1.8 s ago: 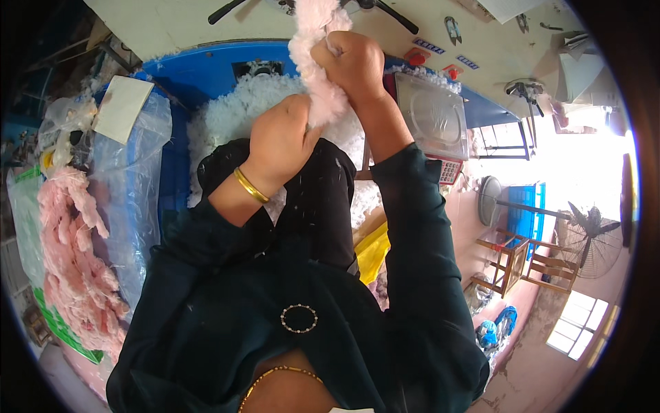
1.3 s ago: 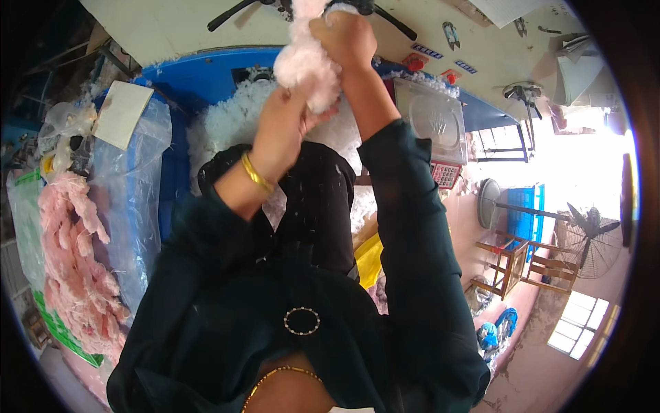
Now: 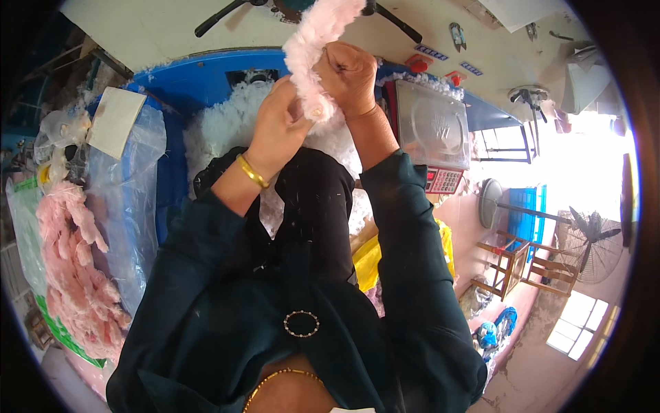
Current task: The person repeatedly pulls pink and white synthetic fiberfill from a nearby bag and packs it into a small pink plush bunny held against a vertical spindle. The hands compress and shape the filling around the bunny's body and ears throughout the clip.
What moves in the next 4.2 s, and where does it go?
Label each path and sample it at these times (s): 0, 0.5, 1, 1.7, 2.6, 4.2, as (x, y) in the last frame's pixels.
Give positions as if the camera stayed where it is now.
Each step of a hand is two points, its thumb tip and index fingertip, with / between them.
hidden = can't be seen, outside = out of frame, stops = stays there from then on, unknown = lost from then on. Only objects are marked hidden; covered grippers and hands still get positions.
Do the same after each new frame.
pink plush bunny: (309, 64) (306, 97) (309, 110) (312, 100) (345, 98) hidden
left hand: (315, 116)/(314, 95) (316, 135)/(313, 118) (278, 98)/(307, 101) (320, 129)/(307, 98) (293, 131)/(273, 96) (294, 183)/(301, 165)
right hand: (315, 68)/(334, 76) (306, 81)/(326, 91) (320, 90)/(337, 109) (304, 149)/(322, 85) (335, 99)/(341, 84) (301, 198)/(297, 162)

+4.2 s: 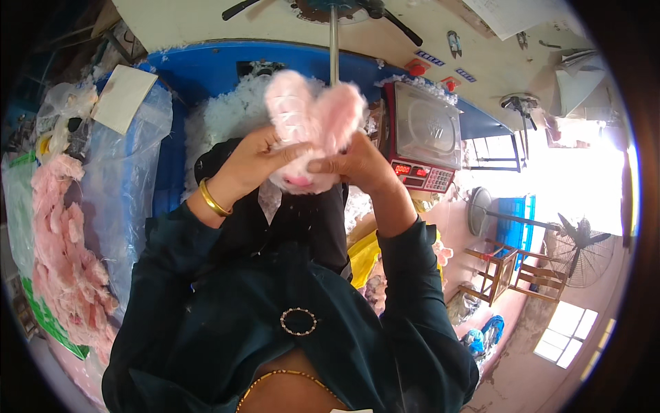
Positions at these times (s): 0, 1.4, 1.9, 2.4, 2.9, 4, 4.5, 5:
pink plush bunny: (309, 145) (320, 83) (348, 89) (328, 85) (324, 118) (331, 58) (323, 61) (315, 72)
left hand: (305, 156)/(311, 142) (311, 74)/(318, 77) (324, 105)/(320, 89) (325, 115)/(309, 95) (298, 101)/(312, 103) (356, 93)/(329, 89) (305, 70)/(320, 79) (320, 96)/(325, 87)
right hand: (311, 169)/(308, 138) (345, 39)/(354, 47) (327, 86)/(338, 71) (332, 51)/(340, 58) (336, 104)/(319, 103) (329, 29)/(340, 33) (333, 27)/(345, 37) (326, 49)/(341, 60)

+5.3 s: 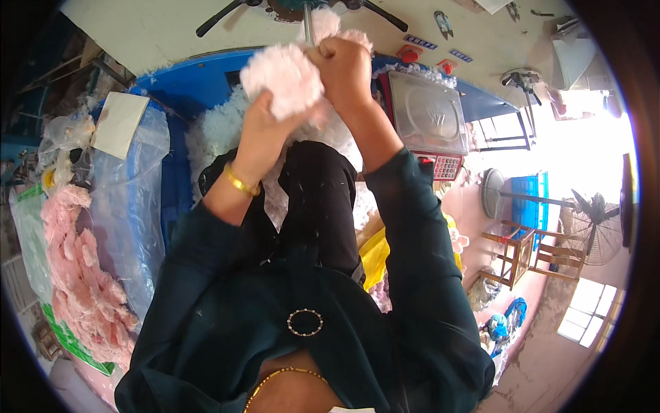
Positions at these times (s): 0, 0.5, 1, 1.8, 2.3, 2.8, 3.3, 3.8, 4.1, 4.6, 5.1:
pink plush bunny: (295, 76) (308, 66) (301, 69) (334, 82) (322, 72) (319, 59) (340, 102) (427, 124) (424, 121) (404, 120) hidden
pink plush bunny: hidden hidden hidden hidden hidden hidden hidden hidden (73, 204) (188, 171) (301, 154)
left hand: (305, 107)/(299, 80) (311, 95)/(311, 68) (306, 91)/(306, 66) (315, 63)/(328, 69) (326, 94)/(308, 68) (296, 48)/(288, 43) (174, 152)/(166, 151) (86, 188)/(76, 187) (84, 208)/(79, 201) (153, 161)/(184, 144) (274, 161)/(280, 146)
right hand: (303, 56)/(318, 63) (317, 45)/(328, 53) (308, 32)/(325, 45) (356, 74)/(337, 47) (313, 113)/(338, 60) (314, 30)/(312, 25) (344, 99)/(353, 82) (442, 119)/(433, 111) (454, 117)/(454, 129) (405, 116)/(412, 107) (312, 189)/(305, 173)

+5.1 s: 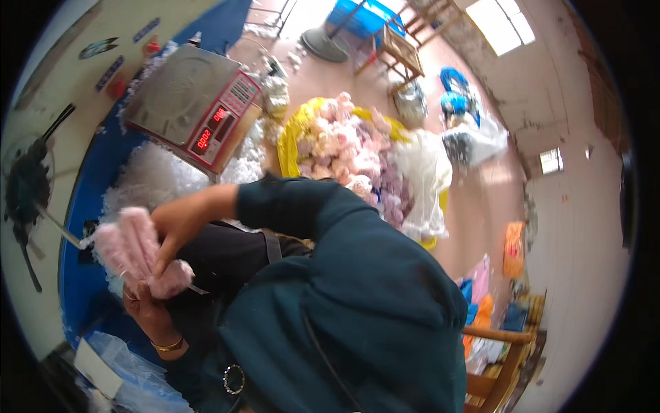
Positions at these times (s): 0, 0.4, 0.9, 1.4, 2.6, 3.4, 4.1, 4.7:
pink plush bunny: (139, 258) (131, 283) (141, 263) (96, 219) (79, 207) (103, 242) (79, 229) (77, 221)
left hand: (137, 282)/(133, 265) (133, 303)/(115, 287) (160, 288)/(144, 269) (101, 241)/(95, 238) (97, 235)/(86, 232) (82, 259)/(89, 238) (78, 241)/(89, 230) (114, 230)/(96, 239)
right hand: (160, 272)/(154, 262) (153, 310)/(132, 308) (166, 286)/(134, 271) (111, 223)/(109, 217) (74, 230)/(78, 209) (95, 213)/(98, 224) (72, 230)/(76, 216) (59, 208)/(65, 196)

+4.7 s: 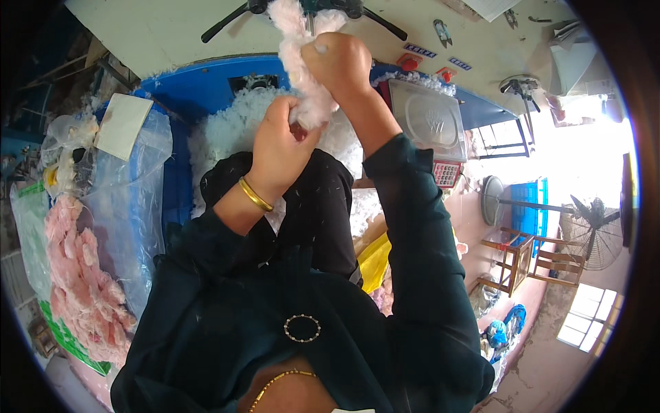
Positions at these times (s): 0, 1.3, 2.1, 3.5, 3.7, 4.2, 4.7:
pink plush bunny: (305, 74) (299, 86) (307, 86) (301, 87) (326, 80) (321, 62) (334, 106)
left hand: (320, 124)/(301, 106) (300, 106)/(307, 87) (317, 120)/(318, 109) (306, 108)/(301, 89) (339, 108)/(316, 81) (326, 61)/(312, 45) (197, 149)/(180, 134)
right hand: (306, 47)/(317, 50) (302, 64)/(314, 74) (315, 83)/(329, 91) (301, 141)/(316, 88) (319, 126)/(335, 68) (320, 44)/(318, 44) (336, 88)/(349, 72)

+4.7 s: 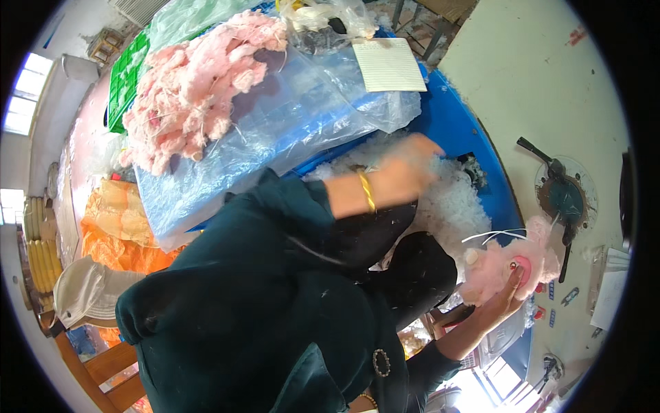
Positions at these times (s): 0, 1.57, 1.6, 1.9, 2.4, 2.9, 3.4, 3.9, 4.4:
pink plush bunny: hidden (473, 275) (472, 275) (465, 275) (487, 281) (515, 240) (508, 251) (515, 255) (512, 255)
left hand: (432, 175)/(438, 152) (465, 271)/(475, 265) (464, 274)/(473, 269) (460, 264)/(467, 263) (477, 272)/(492, 262) (516, 232)/(520, 230) (508, 240)/(507, 239) (498, 260)/(511, 251) (495, 271)/(500, 250)
right hand: (521, 267)/(529, 263) (467, 290)/(477, 259) (467, 290)/(476, 259) (467, 289)/(476, 261) (484, 294)/(500, 274) (522, 244)/(531, 244) (540, 249)/(536, 250) (541, 250)/(538, 250) (532, 242)/(527, 241)

